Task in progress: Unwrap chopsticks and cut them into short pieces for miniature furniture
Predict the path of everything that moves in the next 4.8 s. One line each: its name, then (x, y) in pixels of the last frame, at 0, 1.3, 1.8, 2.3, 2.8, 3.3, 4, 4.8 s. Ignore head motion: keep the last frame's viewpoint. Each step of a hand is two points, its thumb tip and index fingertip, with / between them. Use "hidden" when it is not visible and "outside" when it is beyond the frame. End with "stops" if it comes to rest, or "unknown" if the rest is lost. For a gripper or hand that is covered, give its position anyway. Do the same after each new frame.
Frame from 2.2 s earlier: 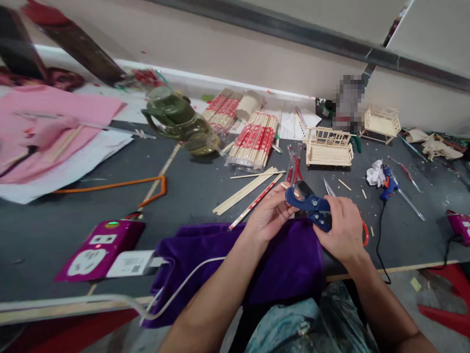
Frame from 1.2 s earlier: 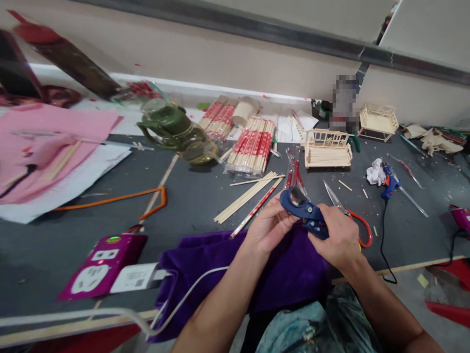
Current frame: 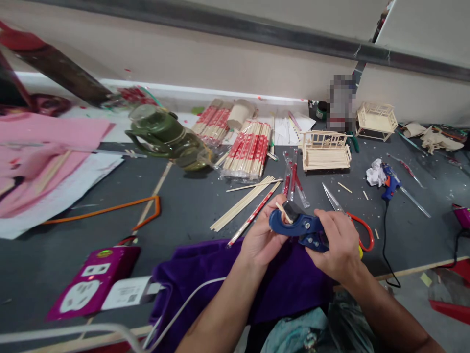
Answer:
blue ratchet cutter: (305, 227) (305, 231) (305, 231) (334, 211) (313, 219) (306, 223) (306, 223) (329, 210)
short cut chopstick piece: (284, 213) (283, 215) (285, 215) (282, 209) (279, 209) hidden hidden (292, 201)
left hand: (288, 213)/(278, 214) (287, 216)/(277, 221) (289, 217)/(278, 218) (286, 209)/(279, 210) (288, 206)/(279, 212) (291, 208)/(284, 209) (294, 207)/(284, 209) (292, 197)/(284, 203)
right hand: (308, 236)/(312, 213) (311, 241)/(311, 216) (309, 241)/(310, 220) (321, 232)/(316, 220) (313, 236)/(315, 214) (311, 237)/(311, 213) (310, 239)/(305, 225) (326, 225)/(331, 205)

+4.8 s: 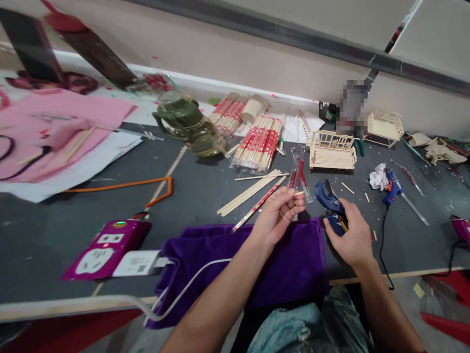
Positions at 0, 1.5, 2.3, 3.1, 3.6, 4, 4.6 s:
blue ratchet cutter: (333, 205) (411, 220) (348, 203) (357, 198) stops
short cut chopstick piece: (297, 194) (287, 175) (301, 182) (319, 196) (318, 196) (312, 203) (312, 204)
long bare wooden chopstick: hidden hidden hidden (265, 183) (288, 185) (310, 202) (311, 207)
left hand: (298, 190)/(290, 195) (293, 182)/(289, 188) (302, 190)/(298, 185) (263, 179)/(270, 179) (291, 184)/(292, 183) (314, 203)/(308, 202) (314, 211)/(311, 211)
right hand: (327, 220)/(334, 202) (402, 226)/(405, 208) (345, 199)/(357, 197) (317, 191)/(313, 191) (316, 192)/(313, 191) (311, 194)/(309, 196) (311, 195)/(311, 194)

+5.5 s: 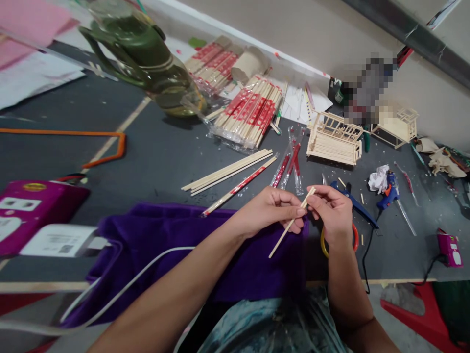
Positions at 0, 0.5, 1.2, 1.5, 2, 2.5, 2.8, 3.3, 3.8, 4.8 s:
right hand: (306, 196)/(308, 189) (307, 195)/(310, 192) (306, 194)/(310, 192) (308, 194)/(311, 192) (305, 195)/(309, 189) (307, 193)/(309, 182) (313, 190)/(311, 185) (316, 189)/(313, 189) (318, 189)/(316, 191) (325, 189)/(321, 192)

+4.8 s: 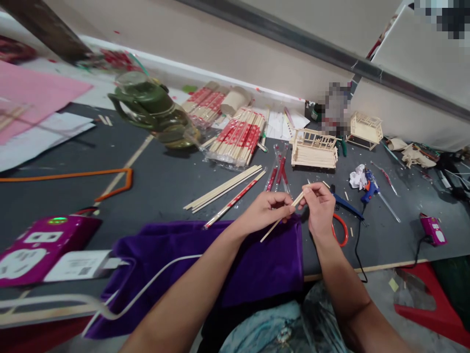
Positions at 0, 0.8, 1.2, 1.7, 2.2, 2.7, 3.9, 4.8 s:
short cut chopstick piece: (298, 199) (295, 201) (291, 202) (289, 196) (297, 209) (297, 212) (281, 225) (280, 221)
long bare wooden chopstick: (282, 217) (282, 216) (277, 216) (274, 205) (285, 220) (292, 218) (279, 232) (278, 228)
left hand: (298, 210)/(290, 215) (293, 211)/(284, 219) (292, 209)/(282, 220) (286, 205)/(282, 214) (293, 217)/(287, 232) (291, 223)/(289, 237) (277, 244)/(257, 255) (275, 242)/(258, 251)
right hand: (304, 188)/(303, 191) (302, 190)/(300, 194) (298, 190)/(298, 195) (297, 188)/(297, 194) (299, 197)/(303, 203) (301, 199)/(303, 206) (294, 148)/(297, 153) (290, 151)/(299, 160)

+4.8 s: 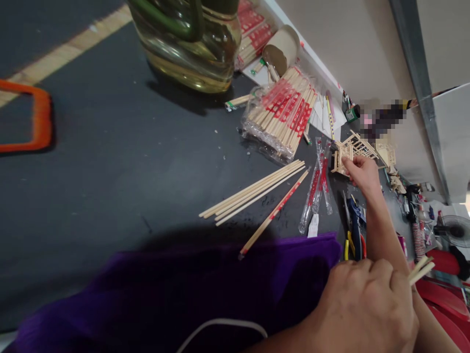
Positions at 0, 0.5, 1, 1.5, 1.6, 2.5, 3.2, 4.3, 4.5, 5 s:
short cut chopstick piece: (417, 268) (411, 260) (367, 210) (336, 178) (332, 177) (330, 179) (332, 179) (330, 181) (331, 181) (334, 185)
long bare wooden chopstick: (419, 277) (412, 268) (364, 218) (323, 208) (321, 205) (322, 206) (322, 208) (320, 209) (321, 209) (324, 212)
left hand: (397, 286)/(396, 302) (393, 283)/(391, 296) (358, 228)/(351, 245) (335, 192)/(329, 198) (330, 191)/(326, 197) (331, 196)/(319, 199) (332, 195)/(321, 200) (329, 195)/(322, 202) (329, 196)/(322, 202) (334, 199)/(325, 204)
right hand: (344, 158)/(349, 171) (363, 158)/(361, 170) (384, 178)/(379, 181) (356, 184)/(359, 183) (355, 184)/(358, 181) (353, 173)/(355, 176) (362, 173)/(361, 173) (362, 173)/(363, 175) (362, 173)/(364, 176) (357, 176)/(358, 177)

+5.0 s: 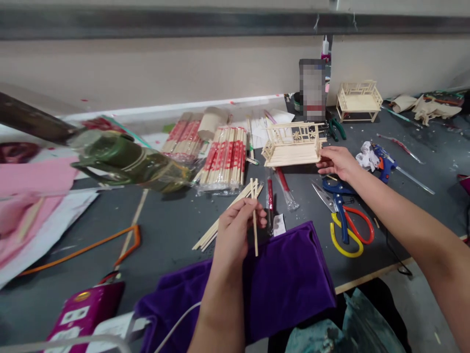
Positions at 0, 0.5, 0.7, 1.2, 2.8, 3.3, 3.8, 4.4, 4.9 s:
short cut chopstick piece: (256, 189) (261, 189) (263, 189) (300, 188) (275, 173) (271, 170) (278, 172) (276, 174) (235, 177)
long bare wooden chopstick: (254, 218) (258, 219) (260, 219) (290, 210) (274, 181) (271, 179) (277, 180) (276, 182) (251, 209)
miniature chopstick bench: (293, 146) (299, 145) (303, 142) (301, 143) hidden hidden (288, 141) (291, 144) (291, 144)
left hand: (260, 201)/(260, 208) (265, 202)/(266, 208) (267, 201)/(268, 208) (299, 196)/(300, 207) (275, 182)/(276, 193) (272, 181)/(275, 192) (277, 182)/(281, 191) (277, 184)/(279, 196) (238, 186)/(255, 196)
right hand: (317, 152)/(318, 153) (325, 151)/(324, 147) (328, 151)/(326, 148) (323, 150)/(323, 151) unknown

